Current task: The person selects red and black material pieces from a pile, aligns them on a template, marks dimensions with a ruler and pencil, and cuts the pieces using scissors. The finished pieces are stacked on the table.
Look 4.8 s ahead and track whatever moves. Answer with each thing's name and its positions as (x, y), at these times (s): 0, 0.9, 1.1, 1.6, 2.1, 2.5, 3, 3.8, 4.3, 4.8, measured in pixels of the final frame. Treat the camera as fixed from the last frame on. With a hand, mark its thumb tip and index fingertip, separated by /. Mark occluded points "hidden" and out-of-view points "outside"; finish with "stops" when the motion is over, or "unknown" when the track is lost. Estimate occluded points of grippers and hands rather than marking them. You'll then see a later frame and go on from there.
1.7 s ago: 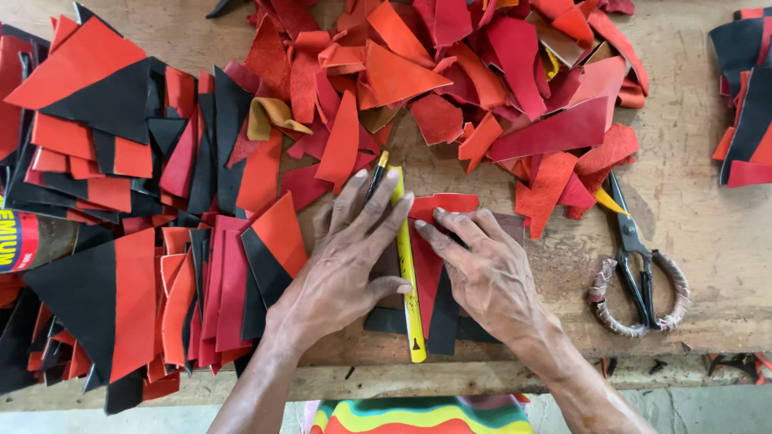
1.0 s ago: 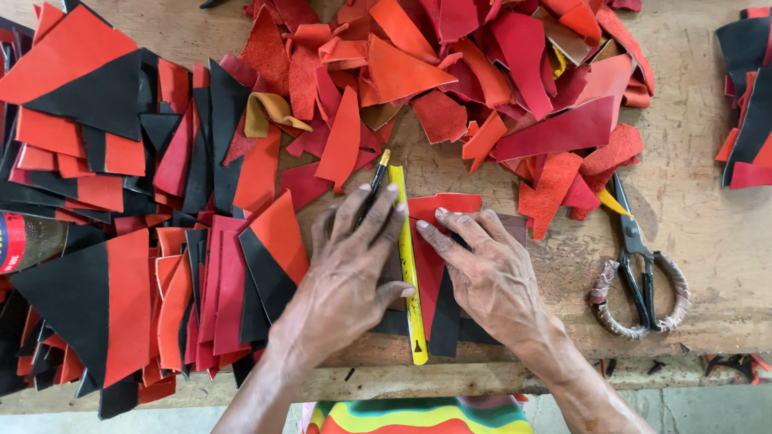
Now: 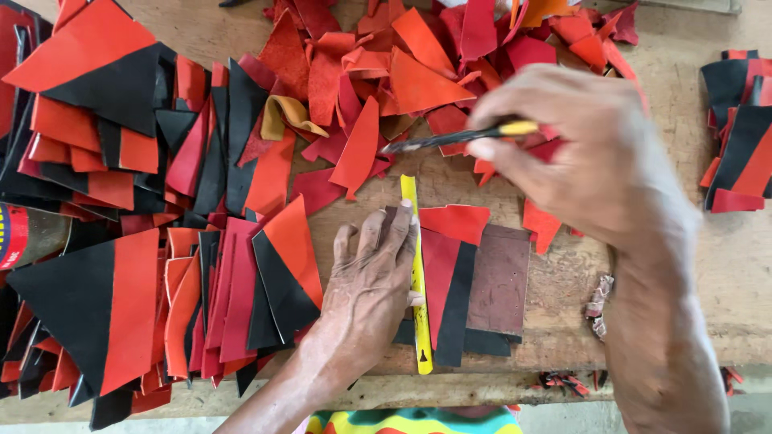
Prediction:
yellow ruler: (417, 275) (418, 279) (417, 279) (418, 279) (421, 280) (425, 283) (406, 292) (398, 304) stops
black pencil with yellow end: (458, 137) (491, 197) (492, 202) (491, 203) (547, 236) (546, 246) stops
scissors with wrapped handles: (600, 304) (600, 304) (600, 304) (600, 304) (600, 304) (600, 304) (666, 290) (639, 336) (626, 346) (610, 340)
small orange-red leather piece: (454, 223) (454, 223) (454, 223) (454, 223) (454, 223) (454, 223) (454, 223) (504, 171) (524, 169) (527, 176)
left hand: (416, 301)/(410, 226) (414, 305)/(408, 226) (416, 305)/(409, 225) (415, 306)/(409, 227) (417, 300)/(413, 222) (430, 265)/(413, 194) (429, 257)/(429, 201) (523, 202)/(520, 189) (554, 202)/(551, 192) (556, 209)/(549, 205)
right hand: (480, 150)/(485, 124) (452, 209)/(453, 204) (442, 218)/(455, 207) (444, 211)/(457, 204) (514, 268)/(527, 256) (597, 296)/(616, 273) (618, 325)/(655, 302) (564, 349)/(571, 339) (521, 312)/(527, 282) (513, 301)/(532, 288)

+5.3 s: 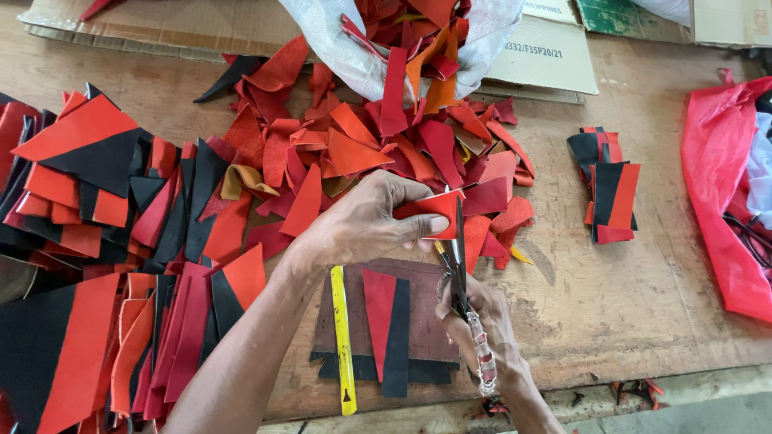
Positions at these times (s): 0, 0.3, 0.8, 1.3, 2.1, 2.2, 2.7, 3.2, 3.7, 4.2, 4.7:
scissors with wrapped handles: (458, 287) (457, 286) (456, 285) (455, 284) (465, 289) (464, 286) (460, 276) (460, 278) (460, 281) (500, 295) (505, 297)
small orange-red leather piece: (433, 213) (432, 214) (433, 220) (432, 232) (426, 202) (425, 204) (422, 210) (423, 212) (423, 215) (386, 299) (383, 279)
left hand: (443, 227)/(447, 225) (443, 227)/(445, 228) (447, 218)/(437, 228) (447, 227)/(443, 237) (442, 209)/(447, 194) (442, 211)/(448, 196) (440, 221)/(436, 208) (442, 225)/(438, 211) (445, 229)/(440, 216) (389, 305)/(400, 280) (386, 292)/(397, 257)
right hand: (442, 307)/(449, 308) (440, 307)/(446, 311) (436, 302)/(443, 307) (439, 299)/(441, 304) (447, 310)/(451, 304) (444, 307)/(450, 301) (441, 301)/(452, 298) (445, 296)/(448, 299) (443, 299)/(443, 305) (477, 310)/(483, 321) (482, 309)/(489, 318)

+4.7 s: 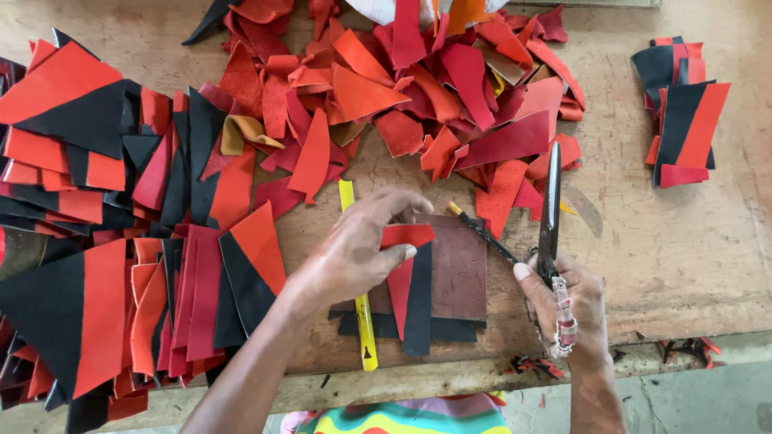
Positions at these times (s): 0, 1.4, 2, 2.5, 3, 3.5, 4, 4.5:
scissors with wrapped handles: (548, 257) (558, 261) (558, 278) (512, 247) (512, 241) (507, 241) (531, 228) (521, 205)
small orange-red leather piece: (408, 235) (417, 255) (384, 178) (402, 181) (408, 179) (407, 181) (413, 184) (450, 187)
crimson and black leather strip pair: (411, 293) (417, 301) (456, 170) (478, 174) (482, 173) (477, 175) (471, 197) (495, 210)
left hand: (410, 251)/(422, 213) (406, 266)/(408, 221) (399, 173)/(418, 154) (416, 179)/(435, 160) (423, 178)/(442, 153) (423, 182)/(441, 161) (434, 189)/(441, 172) (459, 200)/(461, 175)
right hand: (519, 269)/(526, 278) (530, 269)/(537, 273) (526, 309)/(526, 296) (481, 267)/(490, 266) (483, 261)/(490, 264) (480, 254)/(482, 262) (510, 248)/(536, 254) (523, 237)/(532, 194)

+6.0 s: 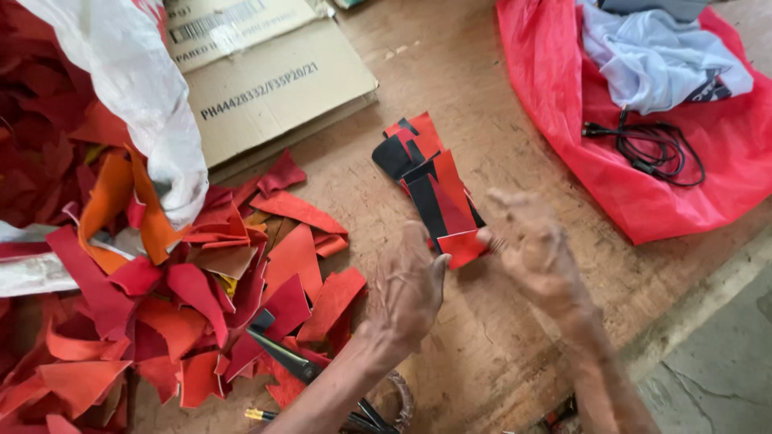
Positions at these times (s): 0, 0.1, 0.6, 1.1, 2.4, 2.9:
scissors with wrapped handles: (321, 383) (321, 383) (321, 383) (321, 383) (321, 383) (353, 411)
small orange-red leather piece: (463, 247) (463, 247) (474, 241) (441, 285) (440, 263) (440, 263)
crimson and black leather strip pair: (442, 203) (442, 203) (426, 203) (394, 239) (412, 220) (412, 220)
left hand: (445, 257)/(425, 245) (445, 271)/(439, 237) (478, 261)/(480, 222) (447, 307)/(447, 249) (314, 362)/(305, 308) outside
right hand: (480, 231)/(493, 187) (484, 208)/(495, 166) (408, 168)/(400, 134) (361, 184)/(361, 142) (324, 375)/(314, 317) outside/(359, 399)

